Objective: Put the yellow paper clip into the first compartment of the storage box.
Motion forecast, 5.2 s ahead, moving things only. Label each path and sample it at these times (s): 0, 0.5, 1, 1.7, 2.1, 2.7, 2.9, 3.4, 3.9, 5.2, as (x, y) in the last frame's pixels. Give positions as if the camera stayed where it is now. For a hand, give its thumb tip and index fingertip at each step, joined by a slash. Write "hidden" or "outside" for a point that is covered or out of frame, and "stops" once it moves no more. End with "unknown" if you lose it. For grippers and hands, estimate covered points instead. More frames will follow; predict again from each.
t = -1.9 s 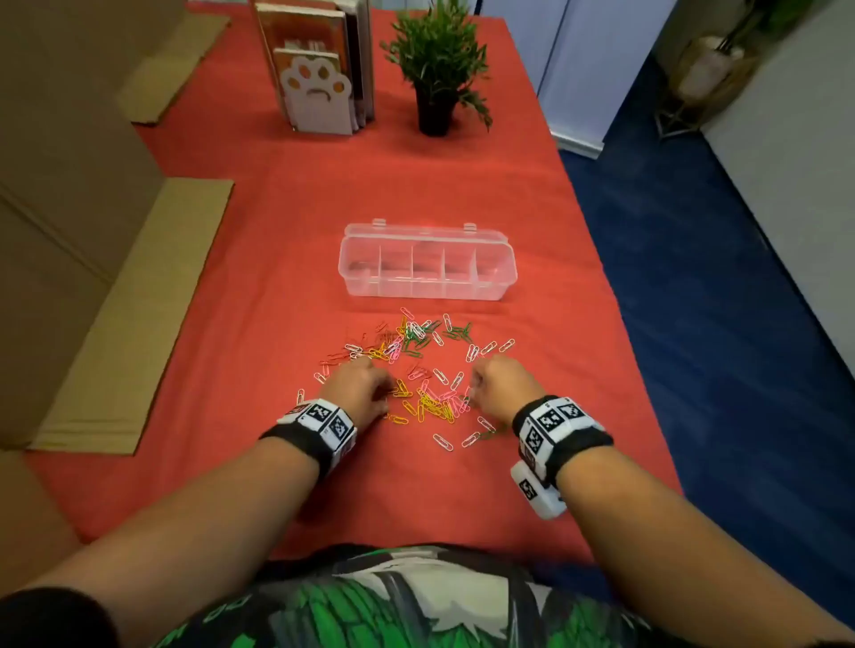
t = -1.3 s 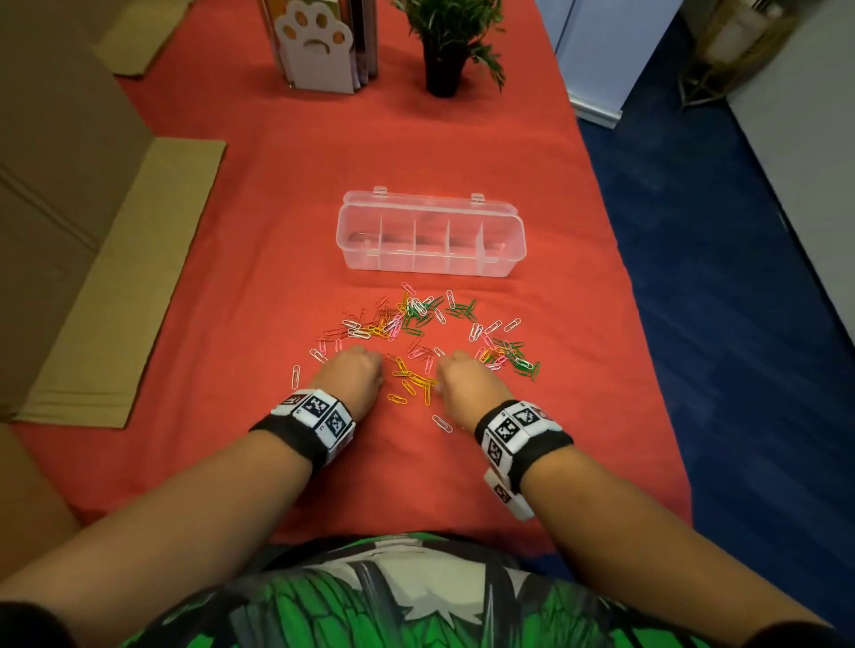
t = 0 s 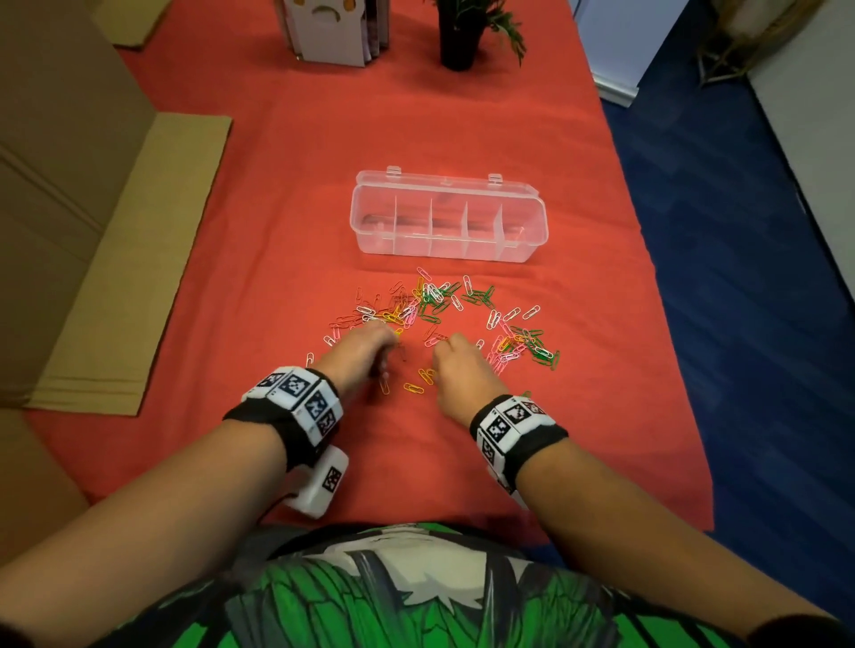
bunch of yellow paper clips: (479, 367) (477, 370) hidden hidden hidden (462, 364) (459, 361) (473, 361) (488, 361) hidden
left hand: (392, 336)/(391, 343) (398, 370)/(403, 364) (387, 361)/(387, 363) (417, 390)/(411, 379) (389, 360)/(389, 360) (364, 378)/(372, 353) (367, 372)/(360, 368) (342, 340)/(351, 335) (369, 370)/(363, 370) (455, 363)/(448, 377)
right hand: (445, 375)/(439, 362) (461, 354)/(460, 354) (464, 393)/(455, 380) (458, 388)/(455, 376) (452, 390)/(451, 380) (458, 356)/(453, 355) (440, 344)/(437, 349) (431, 372)/(429, 365) (485, 343)/(487, 362) (515, 356)/(503, 354)

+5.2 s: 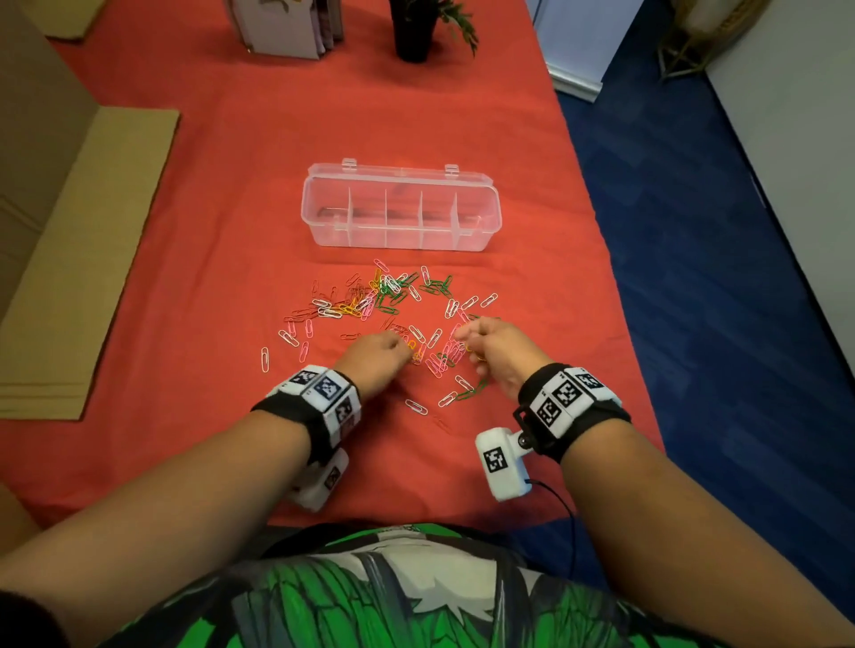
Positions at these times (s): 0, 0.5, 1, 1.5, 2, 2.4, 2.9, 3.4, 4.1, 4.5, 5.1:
bunch of yellow paper clips: hidden (418, 269) (392, 233) (336, 216) stops
bunch of yellow paper clips: hidden (326, 296) (306, 192) (328, 210) hidden hidden hidden hidden hidden hidden hidden
left hand: (411, 351)/(404, 365) (338, 274)/(343, 277) (307, 165)/(309, 169) (275, 222)/(281, 213) (311, 243)/(316, 239) (315, 251)/(316, 254) (311, 273)/(328, 279) (348, 309)/(347, 304) (322, 325)/(324, 318) (321, 328)/(321, 314) (304, 283)/(316, 275)
right hand: (471, 341)/(458, 339) (425, 276)/(402, 261) (395, 237)/(374, 222) (337, 181)/(307, 163) (380, 309)/(387, 314) (379, 323)/(380, 323) (393, 286)/(381, 284) (407, 289)/(403, 297) (391, 273)/(388, 278) (398, 279)/(375, 265) (395, 269)/(383, 263)

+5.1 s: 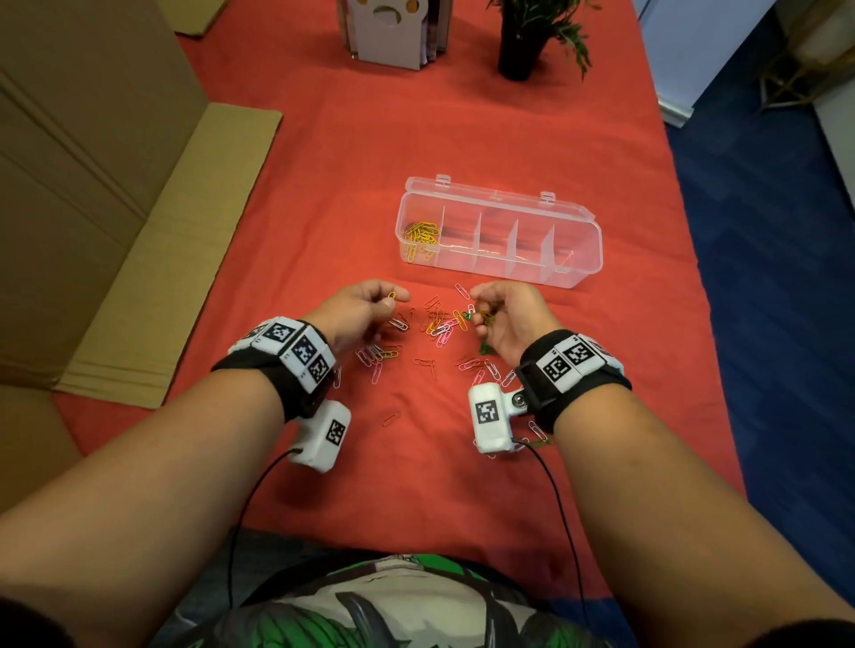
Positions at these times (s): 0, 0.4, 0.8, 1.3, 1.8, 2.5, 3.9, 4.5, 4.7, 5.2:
bunch of yellow paper clips: (485, 318) (479, 314) (474, 310) (467, 305) hidden hidden hidden hidden hidden (621, 374)
bunch of yellow paper clips: (391, 295) (388, 302) (384, 309) (379, 317) hidden hidden hidden hidden hidden hidden
left hand: (389, 306)/(404, 301) (391, 327)/(405, 331) (393, 357)/(393, 342) (383, 303)/(387, 310) (430, 318)/(430, 323) (436, 327)/(434, 331) (427, 341)/(415, 333) (425, 340)/(410, 335) (444, 324)/(444, 334) (522, 334)/(530, 346)
right hand: (483, 303)/(474, 296) (474, 314)/(462, 308) (467, 326)/(460, 310) (475, 309)/(455, 300) (467, 338)/(439, 321) (573, 342)/(560, 339) (557, 353)/(550, 359) (544, 382)/(541, 379) (547, 364)/(560, 365) (610, 356)/(611, 356)

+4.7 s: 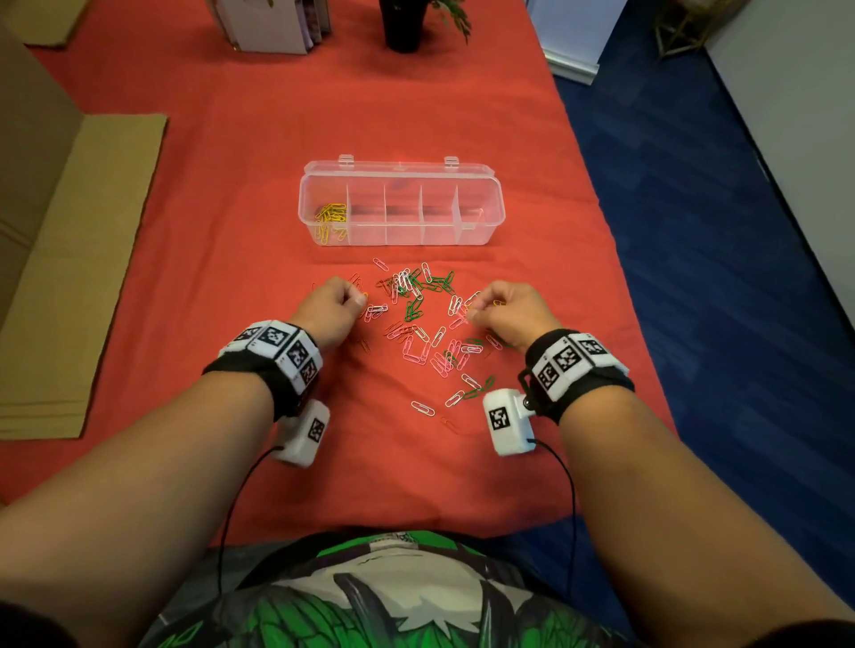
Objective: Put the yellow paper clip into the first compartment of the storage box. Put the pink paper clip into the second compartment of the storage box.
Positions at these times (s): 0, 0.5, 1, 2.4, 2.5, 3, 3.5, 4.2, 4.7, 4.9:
bunch of yellow paper clips: hidden (534, 311) hidden (482, 297) (469, 292) (407, 256) (378, 212) hidden hidden hidden
bunch of yellow paper clips: hidden hidden hidden (419, 301) (400, 289) (316, 258) (317, 200) hidden hidden hidden
left hand: (363, 296)/(363, 305) (437, 292)/(445, 300) (469, 325)/(471, 321) (409, 301)/(407, 319) (394, 299)/(395, 306) (310, 236)/(333, 235) (286, 178)/(271, 178) (320, 322)/(330, 311) (409, 355)/(417, 344) (415, 364)/(406, 354)
right hand: (467, 316)/(476, 314) (523, 297)/(520, 296) (536, 322)/(511, 316) (483, 288)/(468, 282) (467, 279)/(453, 278) (420, 261)/(396, 247) (390, 214)/(363, 201) (395, 241)/(383, 246) (441, 362)/(447, 359) (438, 365)/(447, 356)

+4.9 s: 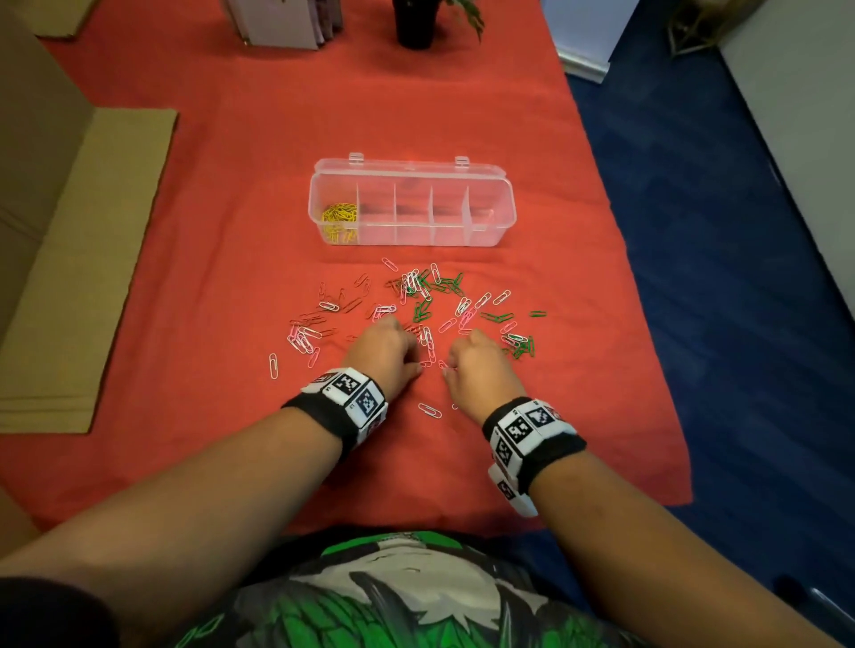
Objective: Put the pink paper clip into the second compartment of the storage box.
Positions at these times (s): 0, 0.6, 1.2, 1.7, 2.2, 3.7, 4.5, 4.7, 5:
bunch of pink paper clips: hidden hidden hidden hidden hidden hidden hidden (403, 332) (370, 327)
left hand: (423, 367)/(414, 356) (388, 339)/(401, 328) (403, 335)/(399, 324) (390, 310)/(380, 329) (393, 319)/(390, 329) (391, 335)/(416, 327) (412, 347)/(405, 345) (404, 341)/(403, 338) (370, 316)/(381, 304)
right hand: (446, 368)/(455, 359) (492, 316)/(475, 304) (471, 320)/(474, 305) (453, 308)/(447, 303) (475, 324)/(457, 316) (473, 318)/(467, 315) (467, 327)/(462, 336) (474, 326)/(471, 317) (474, 312)/(458, 307)

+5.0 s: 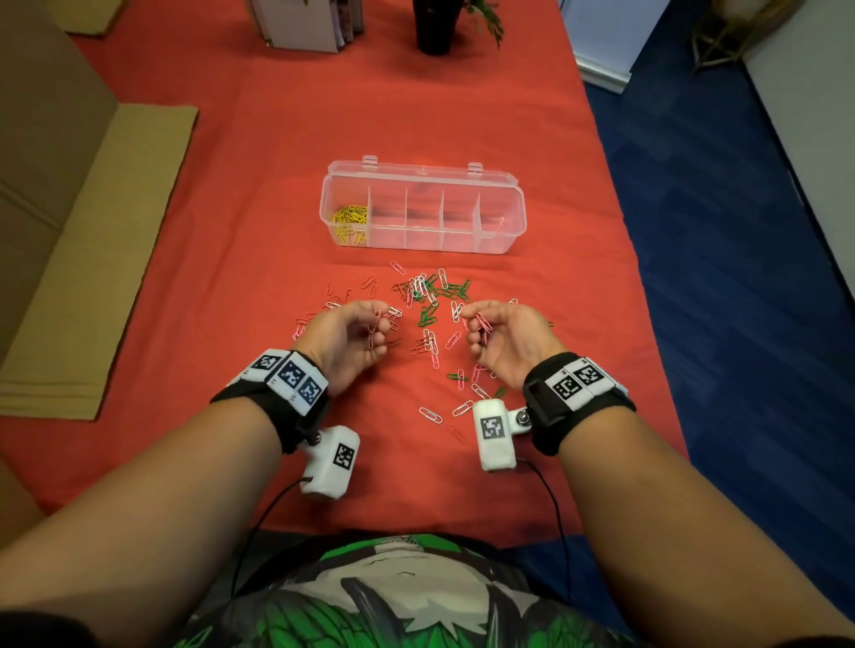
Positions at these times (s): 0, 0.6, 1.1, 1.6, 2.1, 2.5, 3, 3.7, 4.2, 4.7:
bunch of pink paper clips: (482, 327) (476, 326) (472, 325) (504, 345) (502, 346) (501, 346) hidden hidden hidden hidden
bunch of pink paper clips: (374, 330) hidden hidden hidden hidden hidden hidden hidden hidden (393, 329)
left hand: (375, 319)/(386, 308) (388, 319)/(395, 311) (387, 307)/(386, 314) (410, 345)/(429, 342) (435, 357)/(447, 343) (428, 331)/(424, 341) (440, 327)/(432, 347) (412, 344)/(412, 344) (457, 381)/(455, 374) (395, 308)/(403, 313)
right hand: (479, 320)/(463, 313) (466, 345)/(454, 335) (471, 332)/(464, 327) (501, 326)/(492, 318) (478, 369)/(492, 359) (484, 349)/(484, 349) (478, 347)/(484, 351) (484, 348)/(492, 345) (504, 352)/(508, 356) (498, 348)/(497, 345)

